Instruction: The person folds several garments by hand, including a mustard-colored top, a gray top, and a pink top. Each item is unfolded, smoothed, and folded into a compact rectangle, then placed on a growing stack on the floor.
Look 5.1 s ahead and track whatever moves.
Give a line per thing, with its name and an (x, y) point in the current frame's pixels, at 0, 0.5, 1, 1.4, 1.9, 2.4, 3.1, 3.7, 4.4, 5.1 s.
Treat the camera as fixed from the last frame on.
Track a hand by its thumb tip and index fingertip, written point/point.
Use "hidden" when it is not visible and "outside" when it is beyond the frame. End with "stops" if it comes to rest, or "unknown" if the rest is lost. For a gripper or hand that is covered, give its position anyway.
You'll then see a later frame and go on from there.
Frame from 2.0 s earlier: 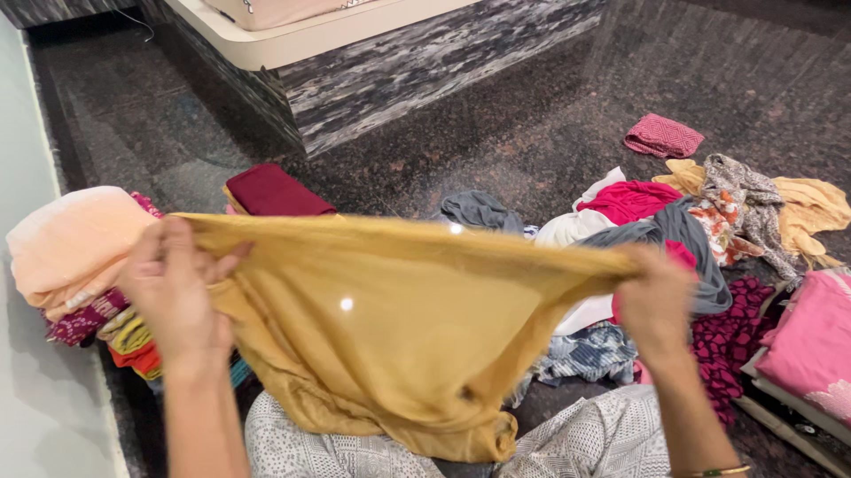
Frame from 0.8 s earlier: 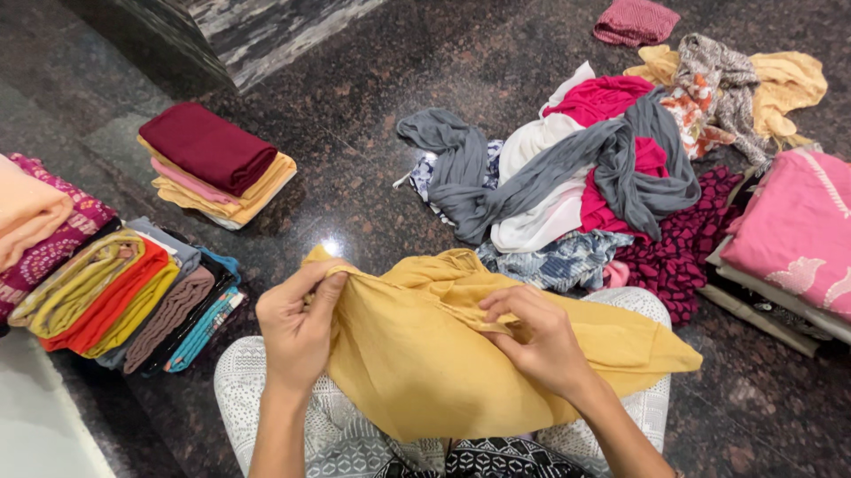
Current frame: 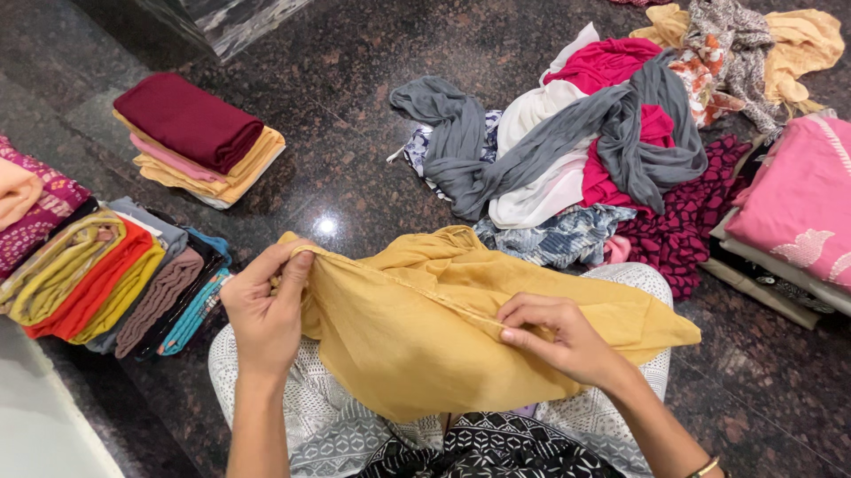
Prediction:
mustard yellow cloth: (439, 325) (463, 327) (452, 321) (426, 312) (441, 335) (434, 303) (438, 314) (433, 316) (432, 319) (425, 326)
left hand: (308, 253)/(314, 247) (301, 266)/(308, 257) (285, 272)/(291, 263) (211, 225)/(222, 217) (428, 261)/(437, 248) (339, 217)/(355, 219) (336, 242)/(352, 243) (329, 245)/(343, 246) (332, 249)/(347, 250) (332, 254)/(344, 252)
right hand: (507, 337)/(507, 334) (604, 243)/(599, 230) (587, 230)/(587, 230) (556, 242)/(555, 246) (443, 249)/(449, 256) (532, 255)/(519, 255) (544, 226)/(534, 228) (545, 230)/(541, 225) (540, 232)/(532, 232) (535, 277)/(528, 264)

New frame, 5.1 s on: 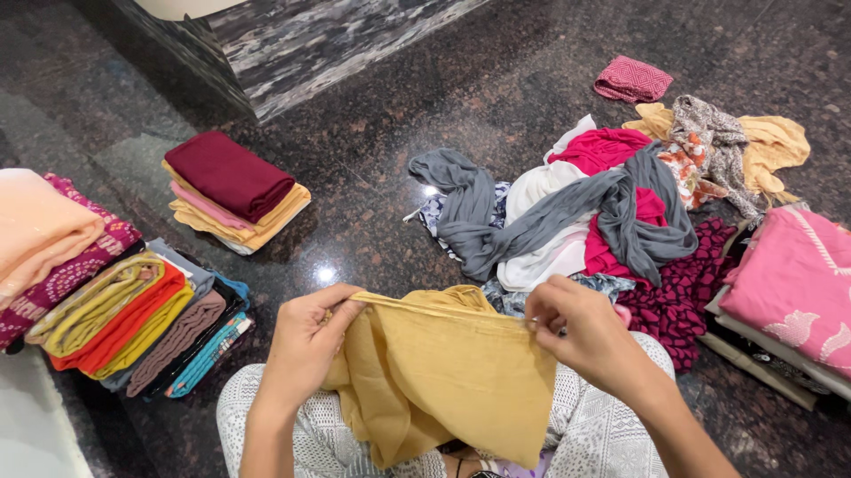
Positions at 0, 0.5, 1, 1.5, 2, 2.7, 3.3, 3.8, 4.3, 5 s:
mustard yellow cloth: (439, 374) (432, 356) (465, 337) (482, 263) outside (563, 10) (481, 282) (463, 315) (450, 311) (440, 337)
left hand: (358, 302)/(368, 300) (342, 276)/(341, 272) (375, 265)/(369, 274) (393, 245)/(384, 245) outside outside (449, 117)/(465, 152) (454, 297)/(442, 284) (461, 326)/(449, 309) (387, 353)/(378, 334)
right hand: (540, 333)/(534, 321) (554, 301)/(555, 289) (603, 257)/(602, 239) (618, 122)/(618, 118) outside outside (563, 230)/(557, 223) (501, 309)/(500, 298) (473, 333)/(485, 314) (444, 409)/(421, 391)

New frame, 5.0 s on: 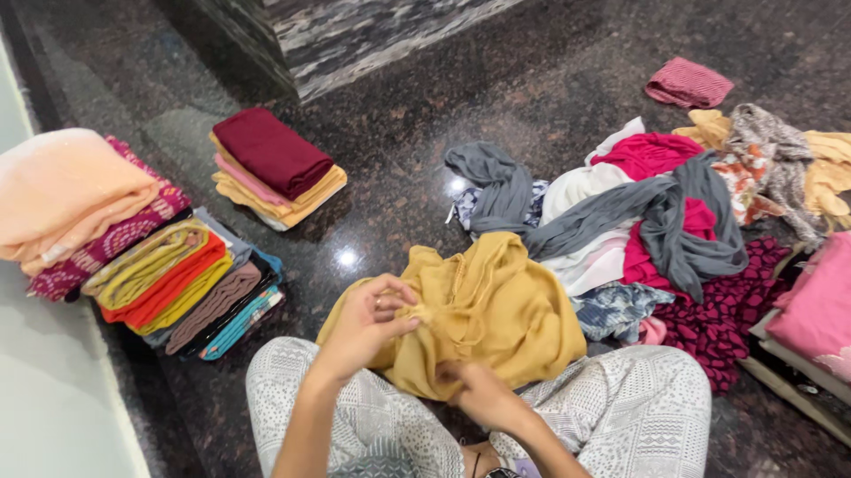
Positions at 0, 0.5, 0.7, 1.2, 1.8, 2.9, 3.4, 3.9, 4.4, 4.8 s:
mustard yellow cloth: (468, 316) (450, 311) (446, 312) (404, 264) (416, 299) outside outside outside (520, 100) (484, 332)
left hand: (417, 324)/(410, 304) (351, 336)/(344, 316) (339, 345)/(332, 323) (172, 237)/(135, 225) (227, 234)/(207, 225) outside outside outside outside (292, 238)/(305, 235)
right hand: (464, 387)/(443, 367) (488, 300)/(470, 292) (456, 292)/(453, 285) (541, 169)/(540, 155) (579, 313)/(592, 303) unknown

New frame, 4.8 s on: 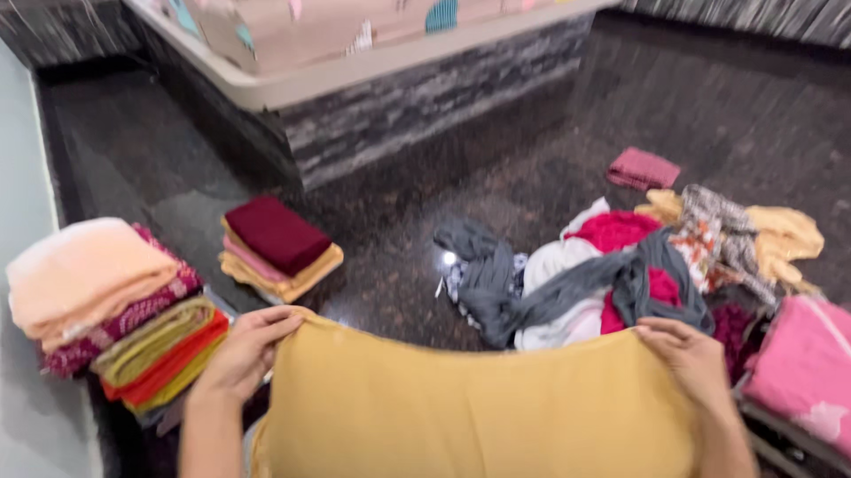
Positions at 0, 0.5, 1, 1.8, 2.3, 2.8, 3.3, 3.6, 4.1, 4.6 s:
mustard yellow cloth: (479, 412) outside outside outside outside (432, 283) (462, 39) (431, 28) (507, 46) outside
left hand: (296, 322)/(307, 319) (423, 396)/(421, 391) (471, 439)/(466, 428) (437, 457)/(442, 432) (420, 449)/(420, 426) (348, 180)/(361, 168) outside outside outside outside
right hand: (649, 334)/(648, 323) (537, 408)/(547, 393) (479, 449)/(494, 425) (471, 424)/(469, 405) (486, 414)/(490, 409) (538, 161)/(539, 151) outside outside outside outside

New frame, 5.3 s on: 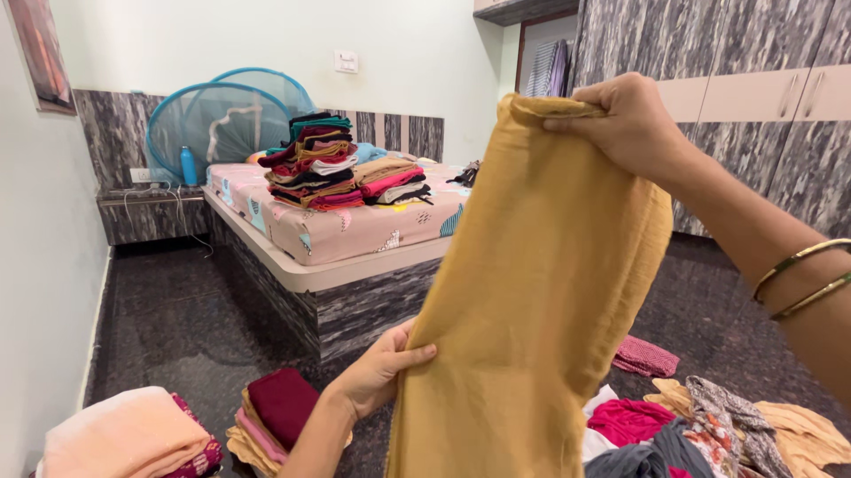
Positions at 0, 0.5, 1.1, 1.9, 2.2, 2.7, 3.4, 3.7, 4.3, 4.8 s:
mustard yellow cloth: (525, 299) (482, 351) (475, 440) (476, 438) (494, 459) (455, 469) outside outside outside (404, 387)
left hand: (436, 353)/(448, 335) (424, 335)/(449, 322) (406, 316)/(420, 321) (421, 374)/(433, 357) (426, 355)/(431, 354) (410, 356)/(426, 349) (376, 368)/(378, 359) (371, 402)/(383, 396) (345, 382)/(346, 373) (329, 364)/(343, 357)
right hand: (550, 126)/(554, 122) (596, 194)/(575, 202) (559, 346)/(533, 344) (559, 321)/(542, 317) (555, 323)/(546, 336) (552, 329)/(541, 338) (503, 354)/(501, 352) (493, 416)/(484, 374) (478, 371)/(483, 364) (461, 360)/(461, 360)

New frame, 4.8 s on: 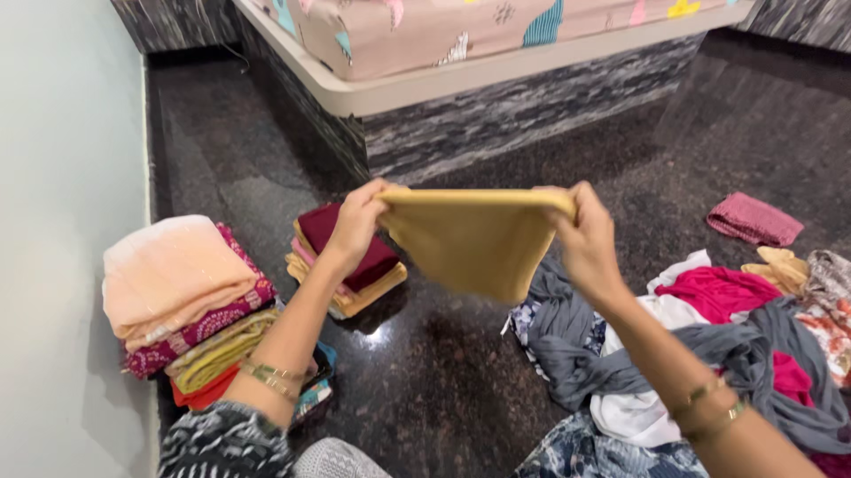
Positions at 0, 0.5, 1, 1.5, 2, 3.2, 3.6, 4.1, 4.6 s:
mustard yellow cloth: (472, 239) (435, 377) (435, 349) (511, 338) (503, 365) (456, 375) (448, 379) (442, 388) (482, 394)
gray scarf: (672, 356) (672, 356) (658, 330) (682, 300) (662, 304) stops
blue and white patterned cloth: (612, 454) (612, 454) (580, 438) (667, 407) stops
white cloth: (645, 378) (645, 378) (670, 350) (727, 372) stops
left hand: (382, 208)/(398, 200) (385, 389)/(385, 372) (487, 330)/(459, 312) (573, 378)/(568, 341) (464, 400)/(451, 362) (428, 423)/(417, 367) (414, 419)/(409, 376) (404, 415)/(399, 382) (403, 419)/(397, 381)
right hand: (550, 212)/(549, 212) (471, 456)/(470, 434) (644, 377)/(631, 362) (666, 340)/(673, 346) (574, 389)/(584, 391) (442, 399)/(457, 360) (430, 380)/(440, 350) (466, 384)/(461, 373) (559, 401)/(562, 386)

